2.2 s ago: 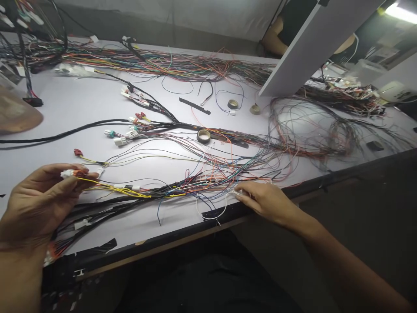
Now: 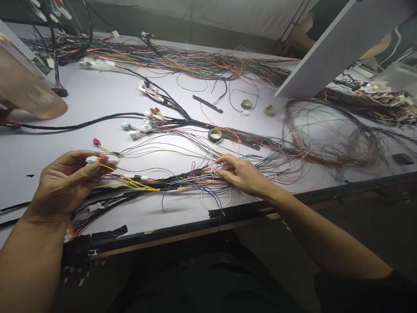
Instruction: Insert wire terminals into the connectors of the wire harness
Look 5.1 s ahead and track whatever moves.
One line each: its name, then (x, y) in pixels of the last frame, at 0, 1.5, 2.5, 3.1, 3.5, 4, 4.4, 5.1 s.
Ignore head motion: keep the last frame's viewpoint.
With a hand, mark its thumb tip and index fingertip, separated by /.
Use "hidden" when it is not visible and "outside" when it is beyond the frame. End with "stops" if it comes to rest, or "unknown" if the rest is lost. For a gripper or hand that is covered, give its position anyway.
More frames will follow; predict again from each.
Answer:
white and orange connector with yellow wires: (97, 160) (96, 196) stops
pair of white wires with metal terminals: (220, 178) (225, 183) (219, 179) (226, 181) (235, 183) (253, 185) (260, 173) (197, 178)
left hand: (105, 165)/(99, 156) (201, 186)/(209, 184) (207, 181)/(207, 182) (206, 181)/(208, 181) (206, 182)/(209, 182) (204, 182)/(213, 177) (210, 188)/(216, 177) (196, 172)/(198, 180)
right hand: (220, 173)/(216, 167) (250, 184)/(248, 184) (221, 181)/(223, 181) (232, 184)/(230, 180) (245, 194)/(233, 181) (272, 184)/(266, 177) (275, 158)/(265, 140) (242, 180)/(231, 176)

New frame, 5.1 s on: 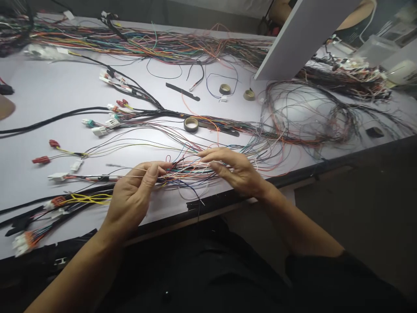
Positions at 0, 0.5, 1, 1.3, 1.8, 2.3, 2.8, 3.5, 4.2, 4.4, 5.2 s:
pair of white wires with metal terminals: (160, 174) (150, 180) (147, 188) (149, 186) (147, 188) (146, 187) (146, 187) (146, 187) (148, 185) (144, 193) (148, 202)
left hand: (159, 167)/(166, 175) (154, 176)/(159, 178) (157, 184)/(164, 182) (156, 185)/(162, 183) (155, 185)/(162, 182) (154, 185)/(162, 182) (155, 185)/(163, 182) (155, 186)/(163, 179) (151, 185)/(158, 182) (150, 196)/(157, 189) (150, 202)/(156, 198)
right hand: (209, 170)/(199, 167) (219, 176)/(214, 170) (198, 173)/(201, 175) (186, 162)/(188, 160) (191, 156)/(190, 157) (209, 139)/(208, 140) (217, 102)/(220, 107) (209, 146)/(205, 145) (229, 172)/(226, 168) (213, 193)/(212, 190) (200, 182)/(203, 183)

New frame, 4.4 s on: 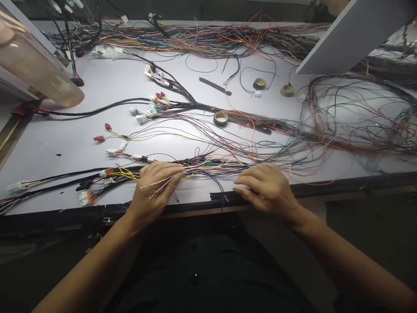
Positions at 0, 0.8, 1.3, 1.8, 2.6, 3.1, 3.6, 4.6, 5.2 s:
pair of white wires with metal terminals: (176, 174) (178, 183) (180, 180) (179, 182) (179, 183) (176, 186) (182, 199) (182, 190) (157, 175)
left hand: (181, 177)/(187, 172) (179, 184)/(184, 181) (181, 182)/(186, 180) (181, 182)/(187, 180) (179, 183)/(187, 182) (177, 188)/(184, 185) (181, 200)/(188, 196) (176, 193)/(179, 191) (147, 182)/(144, 170)
right hand: (239, 185)/(238, 183) (228, 172)/(230, 174) (207, 158)/(215, 161) (204, 154)/(210, 156) (205, 160)/(200, 149) (210, 164)/(205, 160) (199, 171)/(194, 164) (204, 188)/(201, 189) (170, 178)/(169, 180)

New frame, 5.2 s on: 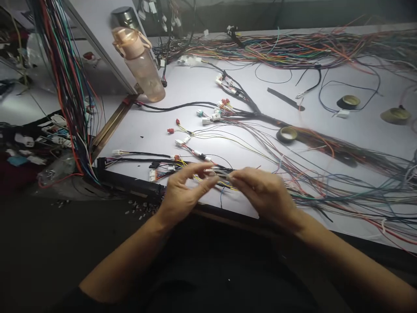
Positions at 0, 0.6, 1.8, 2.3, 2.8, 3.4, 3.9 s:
pair of white wires with metal terminals: (222, 175) (246, 157) (198, 166) (326, 104) outside outside outside
left hand: (212, 179)/(211, 166) (176, 162)/(171, 155) (196, 161)/(197, 150) (189, 170)/(188, 164) (226, 169)/(226, 163) (275, 186)/(276, 182) (280, 183)/(275, 182)
right hand: (233, 181)/(230, 182) (243, 149)/(240, 157) (198, 170)/(194, 167) (327, 103)/(301, 110) outside/(396, 122) outside outside

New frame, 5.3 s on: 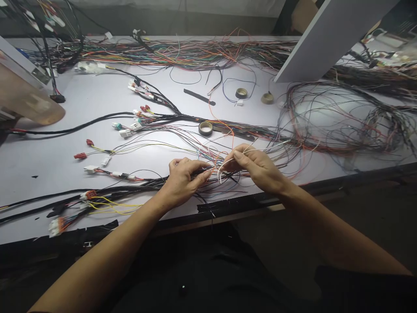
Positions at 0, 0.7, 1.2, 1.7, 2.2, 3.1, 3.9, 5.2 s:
pair of white wires with metal terminals: (228, 160) (228, 164) (247, 150) (260, 124) (271, 111) (281, 120) (302, 134) (288, 173)
left hand: (210, 174)/(211, 169) (209, 177)/(211, 177) (182, 179)/(188, 170) (189, 172)/(189, 164) (200, 165)/(194, 172) (215, 173)/(212, 172) (212, 167)/(211, 171) (207, 176)/(211, 176)
right hand: (234, 153)/(231, 163) (230, 154)/(227, 166) (246, 148)/(234, 155) (263, 111)/(250, 125) (273, 97)/(256, 108) (293, 101)/(274, 114) (306, 124)/(290, 132) (299, 164)/(284, 167)

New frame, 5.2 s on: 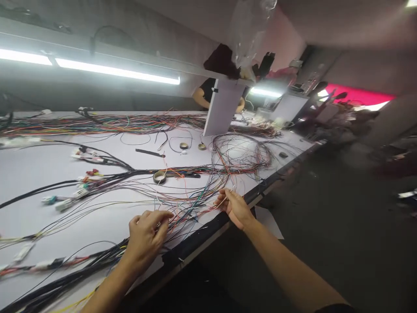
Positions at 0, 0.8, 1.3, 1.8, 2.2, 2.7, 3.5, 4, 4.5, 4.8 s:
pair of white wires with metal terminals: (223, 197) (223, 187) (200, 206) (198, 204) (192, 206) (189, 210) (183, 200) (178, 202) (194, 222) (189, 241)
left hand: (167, 221)/(171, 220) (172, 223)/(174, 225) (177, 230)/(177, 224) (173, 218)/(175, 220) (172, 216)/(173, 220) (170, 215)/(172, 216) (170, 217)/(170, 216) (165, 229)/(160, 215) (161, 232)/(162, 222) (174, 225)/(172, 218)
right hand: (224, 188)/(221, 193) (226, 179)/(222, 186) (192, 215)/(192, 192) (189, 209)/(195, 203) (182, 210)/(183, 211) (182, 211)/(182, 205) (177, 203)/(179, 184) (173, 208)/(170, 192) (177, 231)/(173, 231) (190, 243)/(180, 233)

